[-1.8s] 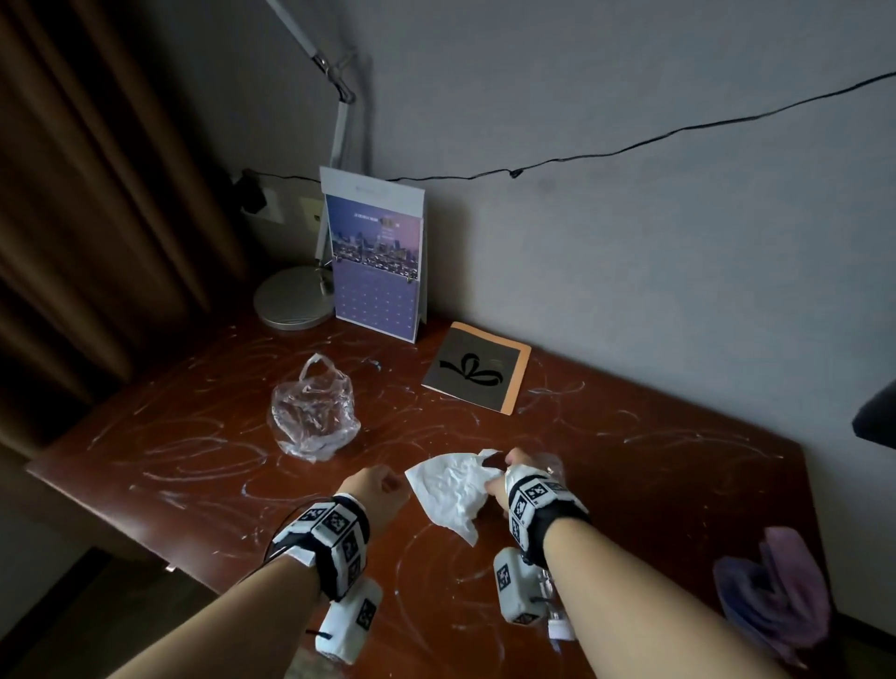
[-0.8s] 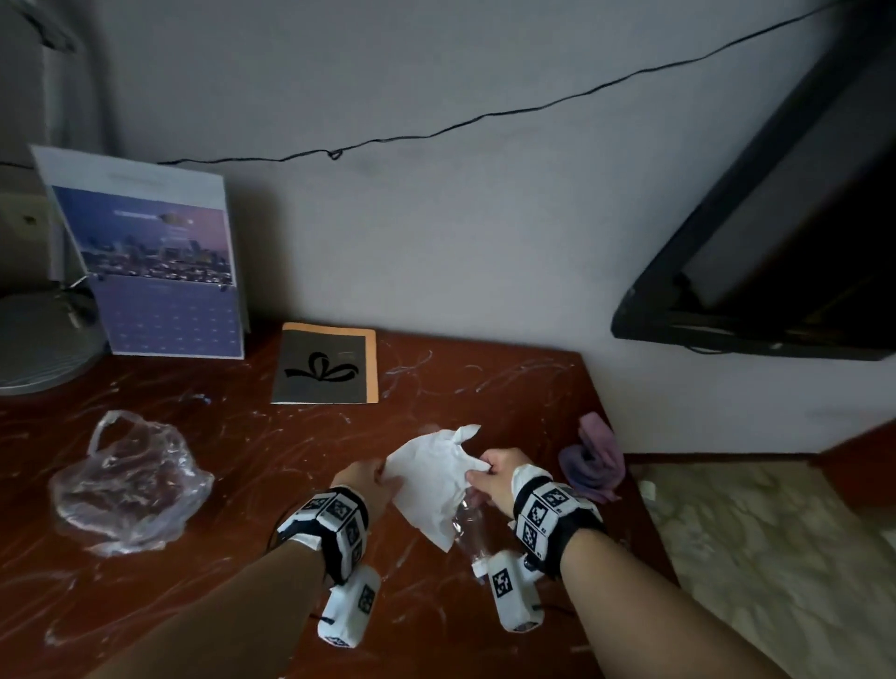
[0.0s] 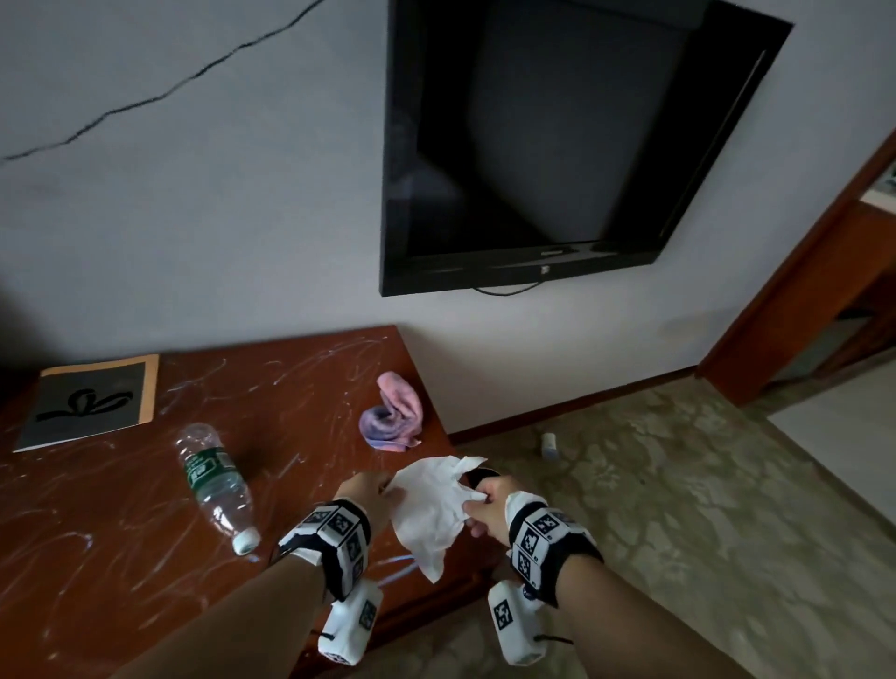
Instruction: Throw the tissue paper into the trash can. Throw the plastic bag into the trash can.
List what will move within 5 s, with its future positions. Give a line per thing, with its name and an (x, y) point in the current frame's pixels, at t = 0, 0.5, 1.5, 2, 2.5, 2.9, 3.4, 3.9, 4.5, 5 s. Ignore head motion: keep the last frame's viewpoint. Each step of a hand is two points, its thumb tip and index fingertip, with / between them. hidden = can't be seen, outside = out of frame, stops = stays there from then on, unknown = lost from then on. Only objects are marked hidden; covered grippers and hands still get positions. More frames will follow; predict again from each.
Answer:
white tissue paper: (433, 505) (466, 483) (552, 459) (512, 481) (524, 460) (536, 436) hidden hidden hidden hidden
left hand: (399, 488)/(398, 496) (451, 471)/(452, 483) (536, 446)/(528, 444) (508, 469)/(505, 471) (511, 451)/(504, 457) (496, 396)/(488, 402) (316, 444)/(305, 445) outside outside outside
right hand: (465, 504)/(466, 512) (481, 488)/(482, 486) (554, 464)/(554, 460) (513, 483)/(512, 482) (515, 476)/(512, 473) (500, 395)/(498, 388) (332, 424)/(330, 416) (52, 564)/(50, 555) outside outside

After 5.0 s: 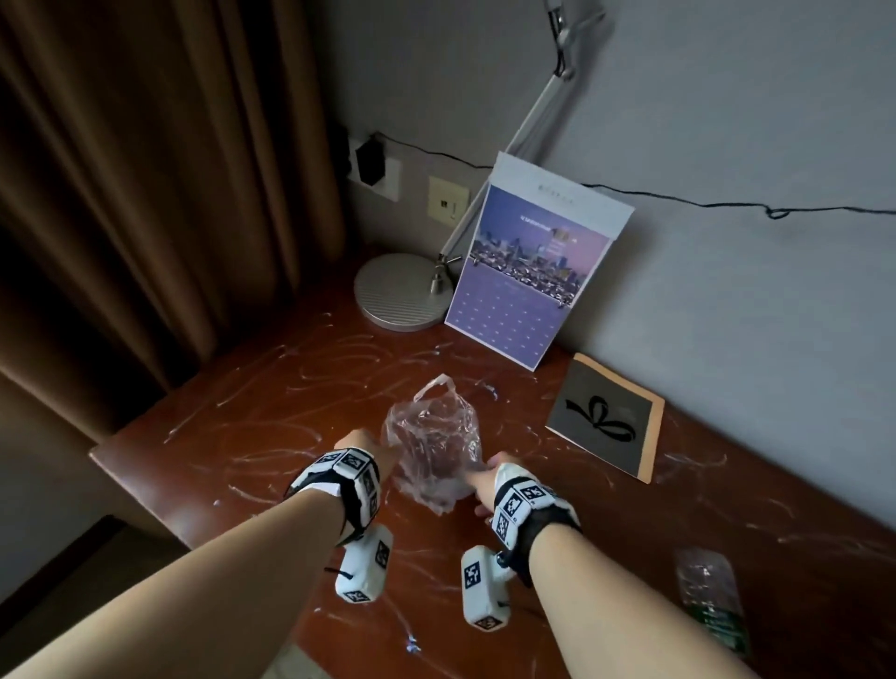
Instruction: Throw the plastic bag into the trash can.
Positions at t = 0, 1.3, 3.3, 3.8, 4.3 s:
clear plastic bag: (433, 447) outside outside outside hidden
left hand: (402, 441)/(387, 465) outside outside outside outside
right hand: (459, 469)/(478, 472) outside unknown

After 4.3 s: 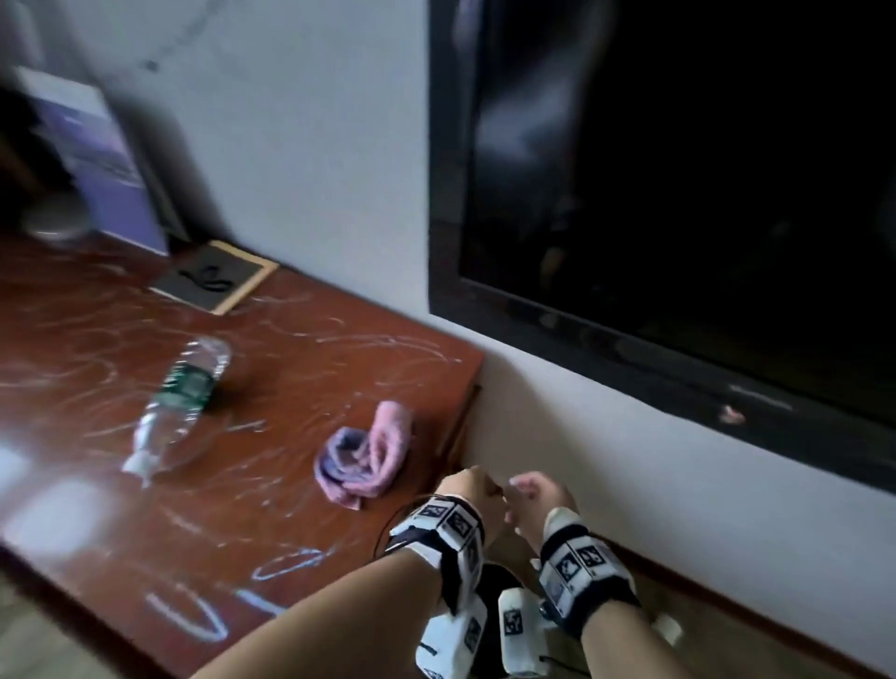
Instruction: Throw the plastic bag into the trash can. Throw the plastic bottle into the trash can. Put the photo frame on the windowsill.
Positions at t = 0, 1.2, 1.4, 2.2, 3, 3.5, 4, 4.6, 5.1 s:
clear plastic bottle with green label: (179, 402) (179, 402) (176, 395) (138, 389) (216, 496) (472, 565) (519, 642) hidden hidden
left hand: (502, 493)/(495, 490) (6, 445)/(29, 438) outside/(9, 432) outside (153, 437)/(160, 442) (436, 530)/(409, 496) (455, 573)/(442, 569) (322, 537)/(315, 534) (255, 469)/(252, 472)
right hand: (500, 494)/(508, 498) (91, 465)/(131, 460) (118, 453)/(171, 438) (104, 437)/(99, 451) (216, 587)/(211, 592) (519, 649)/(517, 649) (549, 656)/(559, 676) (376, 503)/(390, 499) (314, 462)/(329, 466)

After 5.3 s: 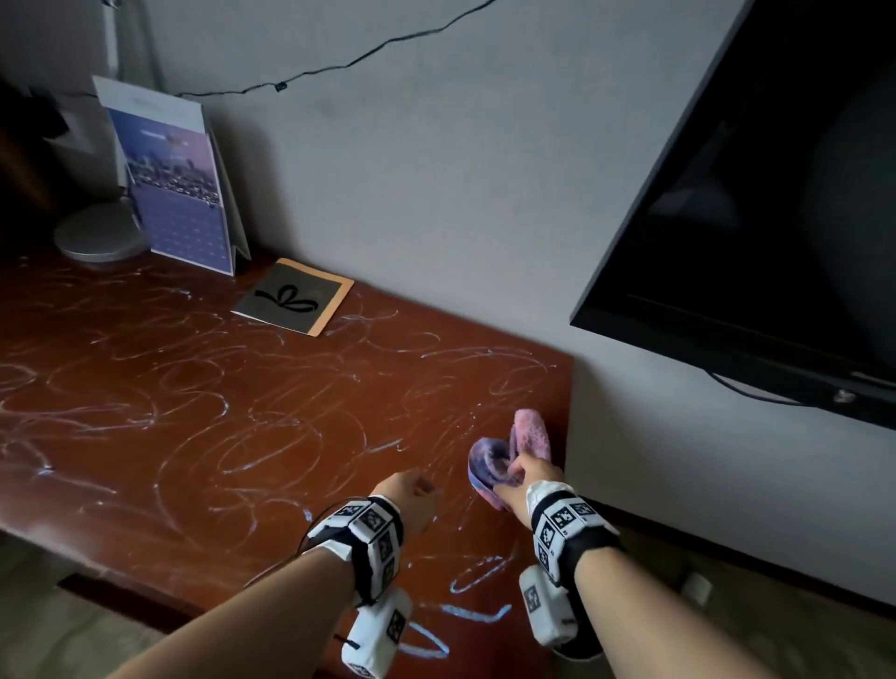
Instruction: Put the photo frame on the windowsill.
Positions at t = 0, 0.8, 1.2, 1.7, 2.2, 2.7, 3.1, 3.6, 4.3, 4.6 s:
pink and purple rag: (508, 455) (506, 446) (493, 452) (510, 434) (510, 434) (510, 434) (510, 434) (510, 434) (510, 434) hidden
gray and orange photo frame with bow design: (293, 297) (293, 297) (293, 297) (293, 297) (293, 297) (293, 297) (293, 295) (295, 285) (189, 234) outside
left hand: (440, 490)/(434, 496) (364, 548)/(364, 555) (376, 530)/(374, 533) (288, 379)/(282, 385) (223, 297)/(214, 312) (242, 285)/(231, 303) (243, 295)/(233, 302) (240, 292)/(241, 290) (92, 285)/(85, 279) outside
right hand: (498, 485)/(510, 483) (505, 478)/(513, 459) (487, 456)/(493, 447) (362, 372)/(375, 364) (285, 312)/(294, 314) (295, 306)/(311, 315) (297, 307)/(314, 322) (299, 312)/(301, 319) (223, 282)/(219, 282) outside

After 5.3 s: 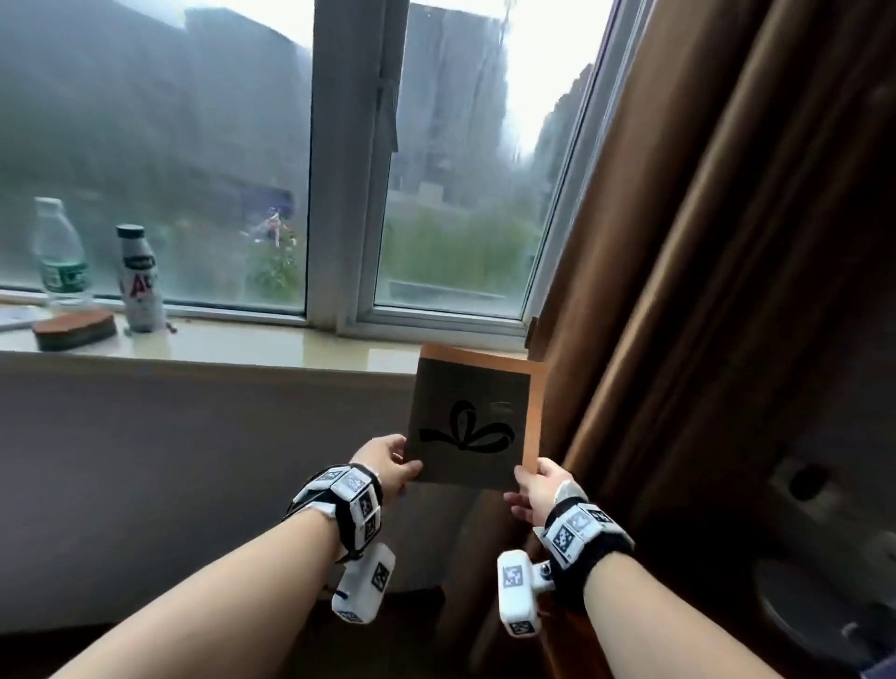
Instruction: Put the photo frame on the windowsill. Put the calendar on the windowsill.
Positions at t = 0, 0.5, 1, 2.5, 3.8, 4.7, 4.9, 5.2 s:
gray and orange photo frame with bow design: (475, 419) (457, 386) (464, 362) hidden hidden hidden hidden (463, 359)
purple desk calendar: outside outside outside outside outside (479, 402) (407, 362) (382, 291)
left hand: (418, 465)/(417, 461) (421, 413)/(421, 414) (433, 384)/(433, 384) (734, 562)/(721, 562) outside (454, 310)/(445, 318) (374, 263)/(368, 271) (335, 204)/(329, 210)
right hand: (516, 470)/(515, 472) (491, 408)/(490, 408) (494, 384)/(496, 385) (861, 611)/(881, 621) outside (555, 348)/(554, 350) (480, 298)/(481, 299) (439, 225)/(441, 230)

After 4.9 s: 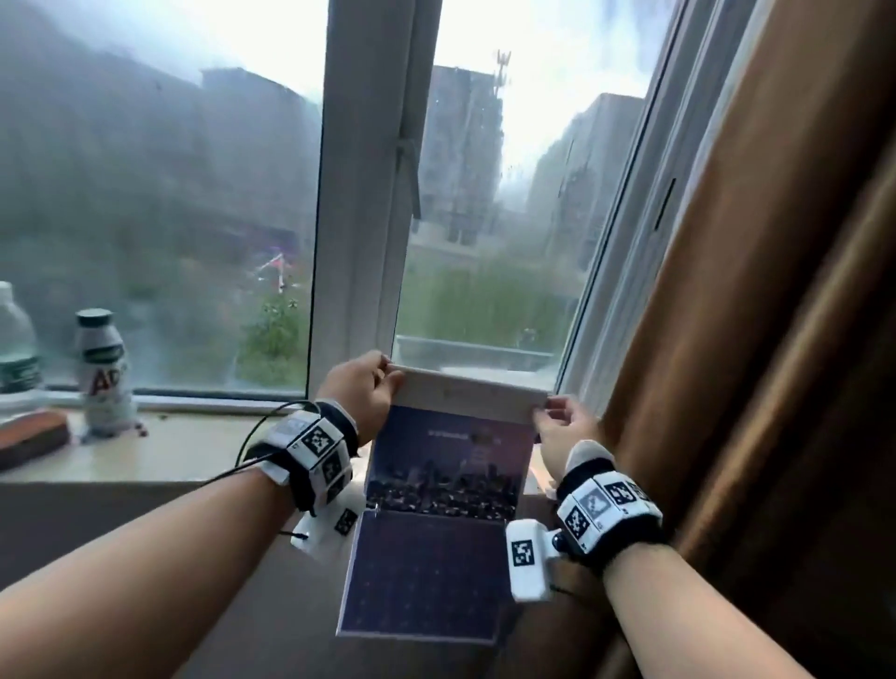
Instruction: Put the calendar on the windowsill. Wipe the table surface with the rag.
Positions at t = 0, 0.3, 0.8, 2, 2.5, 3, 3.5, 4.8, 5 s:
purple desk calendar: (442, 504) (409, 402) (420, 369) (412, 367) (415, 372) (415, 372) hidden hidden hidden
left hand: (399, 372)/(391, 381) (349, 295)/(342, 302) (370, 285)/(364, 284) (367, 306)/(341, 306) (422, 354)/(403, 360) (810, 650)/(762, 638) unknown
right hand: (535, 411)/(537, 413) (479, 316)/(484, 322) (472, 303)/(472, 305) (466, 316)/(473, 317) (505, 380)/(515, 380) outside unknown

